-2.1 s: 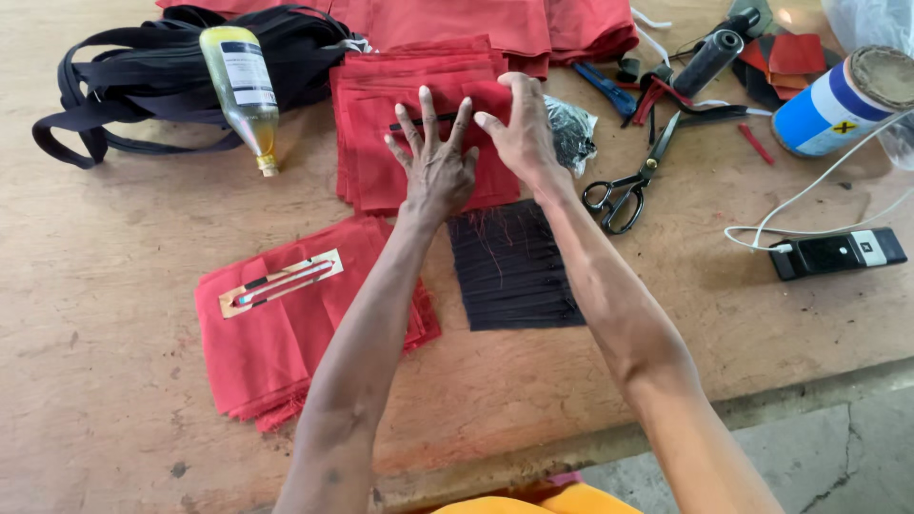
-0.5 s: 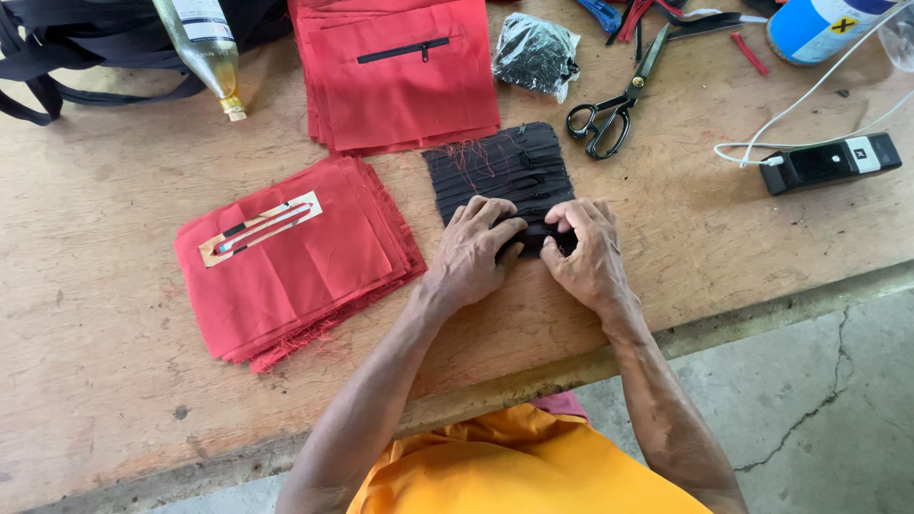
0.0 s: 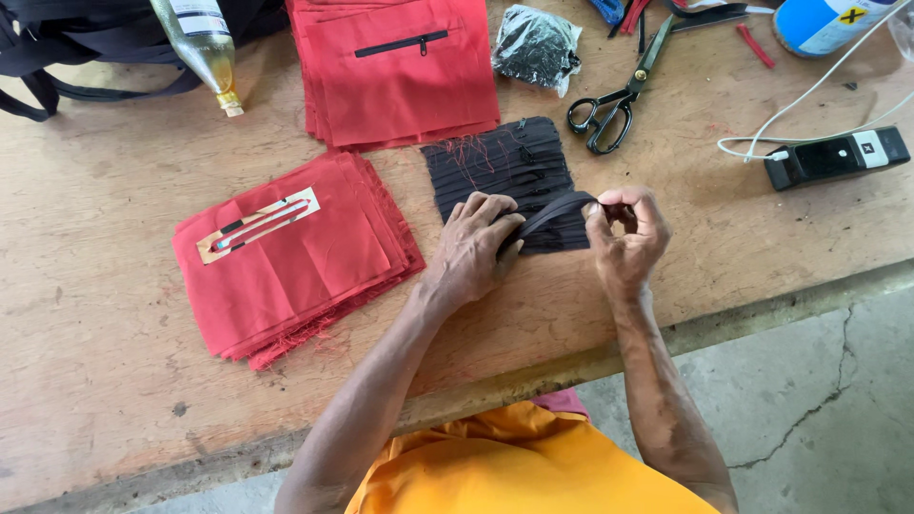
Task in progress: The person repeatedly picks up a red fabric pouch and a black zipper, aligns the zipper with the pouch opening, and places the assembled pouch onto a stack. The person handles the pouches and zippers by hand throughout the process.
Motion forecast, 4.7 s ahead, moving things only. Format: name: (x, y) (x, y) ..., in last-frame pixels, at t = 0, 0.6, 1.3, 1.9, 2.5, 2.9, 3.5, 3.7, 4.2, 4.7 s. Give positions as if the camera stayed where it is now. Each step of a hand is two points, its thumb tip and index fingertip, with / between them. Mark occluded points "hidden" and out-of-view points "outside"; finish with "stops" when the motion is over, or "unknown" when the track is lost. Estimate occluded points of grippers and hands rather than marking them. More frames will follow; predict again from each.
black zipper: (547, 214) (534, 218) (503, 216) (467, 270) (448, 306) (439, 306) (436, 311) stops
left hand: (519, 242)/(520, 218) (541, 256)/(553, 230) (553, 434)/(550, 425) (466, 287)/(468, 279) (442, 321)/(418, 315) (451, 319)/(441, 300) (453, 314)/(450, 301) (451, 316)/(447, 304) (454, 322)/(452, 307) (447, 324)/(445, 307)
right hand: (591, 199)/(597, 201) (535, 229)/(548, 194) (520, 206)/(528, 193) (500, 279)/(500, 217) (506, 287)/(502, 276) (496, 297)/(502, 281) (494, 295)/(496, 287) (500, 294)/(500, 285) stops

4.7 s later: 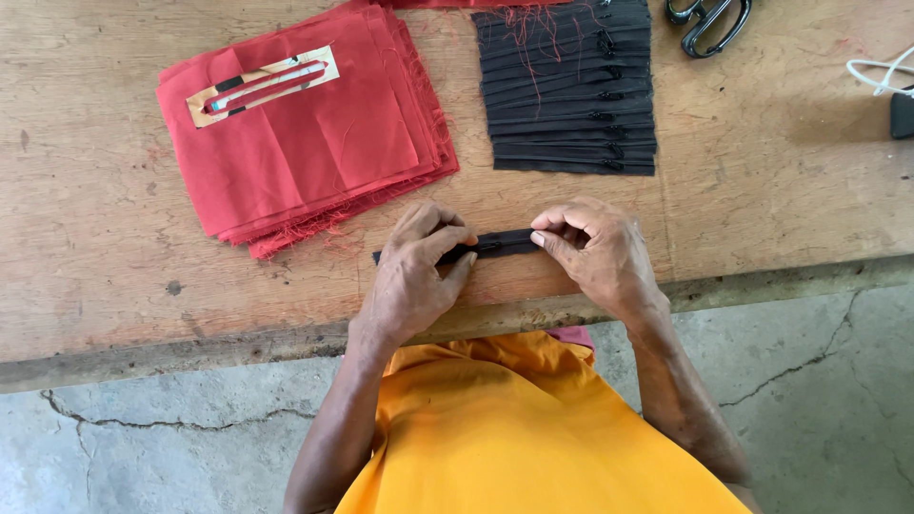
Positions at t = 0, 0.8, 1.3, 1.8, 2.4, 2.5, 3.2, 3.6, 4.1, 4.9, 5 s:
red fabric pouch panel with slit: (296, 123) (296, 123) (296, 123) (296, 123) (286, 170) (270, 168) (370, 85) (394, 81) (431, 135) (484, 357) (477, 345)
black zipper: (466, 248) (474, 279) stops
left hand: (469, 258)/(470, 239) (305, 229)/(300, 236) (370, 105)/(358, 62) (358, 91)/(342, 93) (314, 98)/(319, 111) (292, 94)/(300, 88) (234, 77)/(234, 72) (258, 82)/(194, 61) (316, 135)/(297, 111) (401, 327)/(390, 321) (399, 320)/(384, 306)
right hand: (534, 238)/(536, 225) (557, 211)/(555, 206) (444, 101)/(430, 88) (381, 102)/(386, 90) (361, 97)/(349, 102) (362, 87)/(346, 86) outside (522, 4)/outside (551, 97)/(560, 70) (569, 299)/(571, 287) (563, 298)/(567, 286)

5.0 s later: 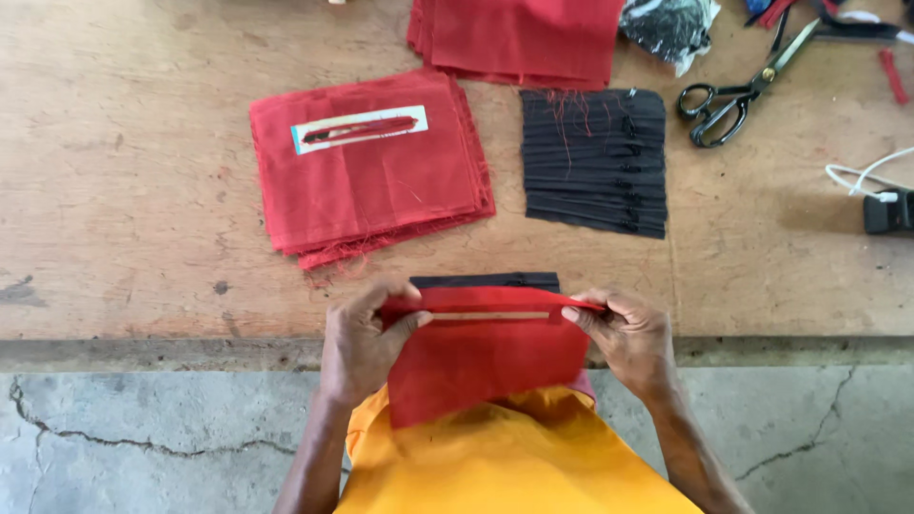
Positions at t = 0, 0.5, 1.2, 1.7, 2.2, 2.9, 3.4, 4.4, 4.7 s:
red fabric pouch panel with slit: (488, 350) (490, 336) (490, 338) (491, 335) (495, 337) (494, 336) stops
left hand: (423, 317)/(412, 302) (412, 315)/(410, 303) (418, 314)/(404, 305) (425, 311)/(410, 300) (421, 317)/(422, 303) (426, 309)/(415, 299) (427, 297)/(412, 293) stops
right hand: (570, 316)/(574, 306) (564, 309)/(575, 299) (567, 309)/(575, 301) (567, 310)/(574, 300) (570, 308)/(577, 298) (570, 305)/(576, 297) (571, 293)/(577, 285) (570, 295)/(588, 283) (562, 297)/(570, 290)

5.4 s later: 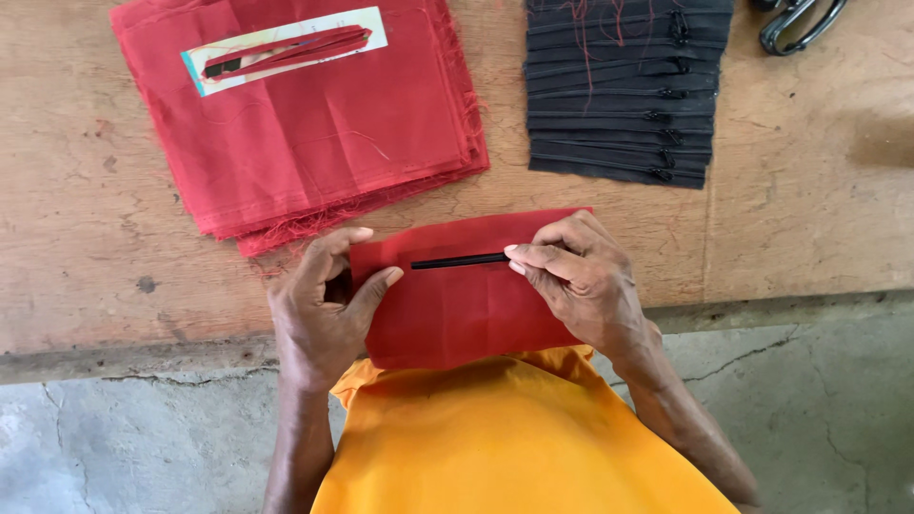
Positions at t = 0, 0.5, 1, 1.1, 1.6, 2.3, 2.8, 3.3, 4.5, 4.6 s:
red fabric pouch panel with slit: (468, 290) (467, 293) (469, 292) (468, 292) (466, 292) (461, 291) (459, 291) (471, 292) (495, 306) (496, 309)
black zipper: (467, 260) (465, 261) (462, 265) (460, 264) (455, 264) (431, 267) (430, 267) (466, 263) (489, 286) (494, 290)
left hand: (394, 272)/(362, 233) (395, 278)/(351, 212) (394, 280)/(355, 221) (393, 279)/(354, 220) (393, 275)/(352, 218) (387, 272)/(348, 216) (386, 268)/(349, 213) (416, 259)/(428, 250) (435, 251)/(431, 249) (433, 263)/(432, 253)
right hand: (512, 263)/(510, 251) (513, 264)/(510, 250) (486, 262)/(484, 249) (484, 263)/(483, 253) (480, 264)/(479, 255) (449, 271)/(444, 260) (448, 271)/(445, 258) (501, 273)/(495, 236) (571, 285)/(609, 173) (561, 276)/(575, 200)

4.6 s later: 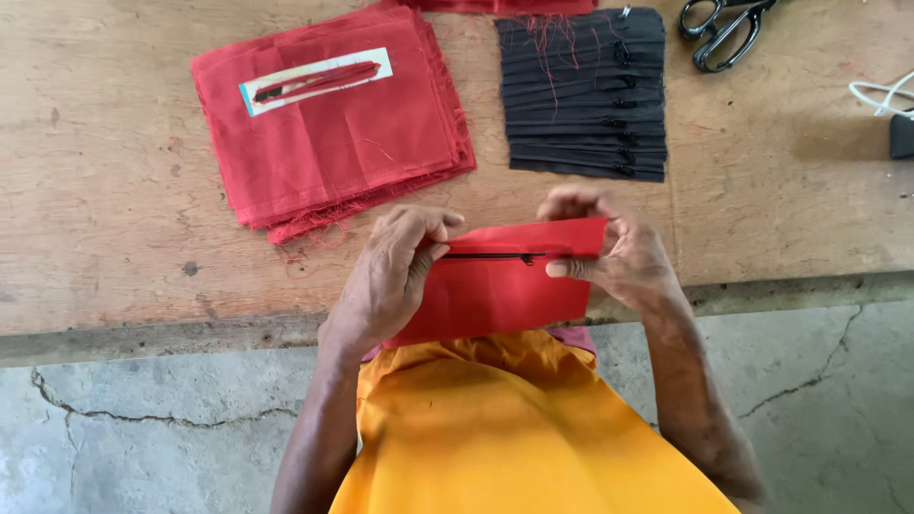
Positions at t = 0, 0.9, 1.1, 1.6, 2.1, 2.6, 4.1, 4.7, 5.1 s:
red fabric pouch panel with slit: (490, 281) (547, 314) (534, 299) (516, 122) outside outside stops
black zipper: (483, 256) (541, 292) (537, 269) (515, 74) outside outside stops
bunch of black zippers: (583, 94) (583, 94) (583, 94) (583, 94) (583, 94) (583, 94) (628, 224) (617, 107) (623, 80)
left hand: (440, 246)/(438, 234) (469, 302)/(478, 284) (460, 282)/(439, 280) (465, 115)/(426, 17) outside (553, 16)/outside (531, 40)/(530, 18) (531, 39)/(527, 10) (590, 120)/(610, 107)
right hand: (550, 264)/(561, 206) (619, 276)/(628, 264) (622, 261)/(628, 250) (592, 78)/(596, 64) outside outside (619, 208)/(650, 141) (635, 72)/outside (664, 148)/(657, 129)

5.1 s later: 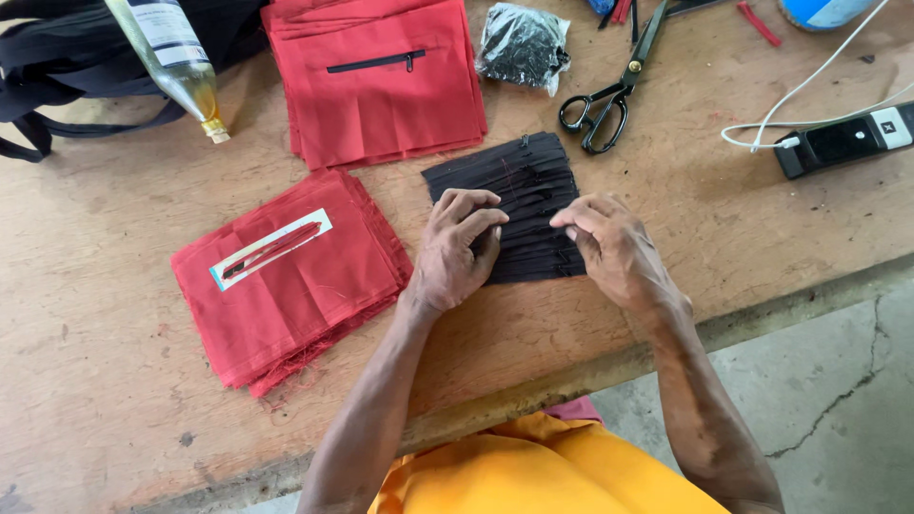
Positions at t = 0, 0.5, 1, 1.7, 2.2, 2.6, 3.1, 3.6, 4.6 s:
black zipper: (526, 274) (526, 269) (577, 295) (489, 216) (475, 265) (459, 245) (462, 266) (477, 254) (437, 258)
left hand: (496, 229)/(504, 217) (508, 261)/(525, 253) (510, 262)/(527, 251) (450, 231)/(438, 225) (459, 243)/(444, 244) (445, 241)/(433, 238) (451, 257)/(441, 250) (484, 268)/(460, 239) (456, 269)/(448, 255)
right hand: (571, 233)/(556, 221) (545, 283)/(541, 259) (609, 307)/(608, 289) (522, 222)/(519, 190) (492, 279)/(488, 220) (522, 255)/(511, 232) (561, 231)/(559, 173) (500, 246)/(493, 231) (600, 202)/(594, 140)

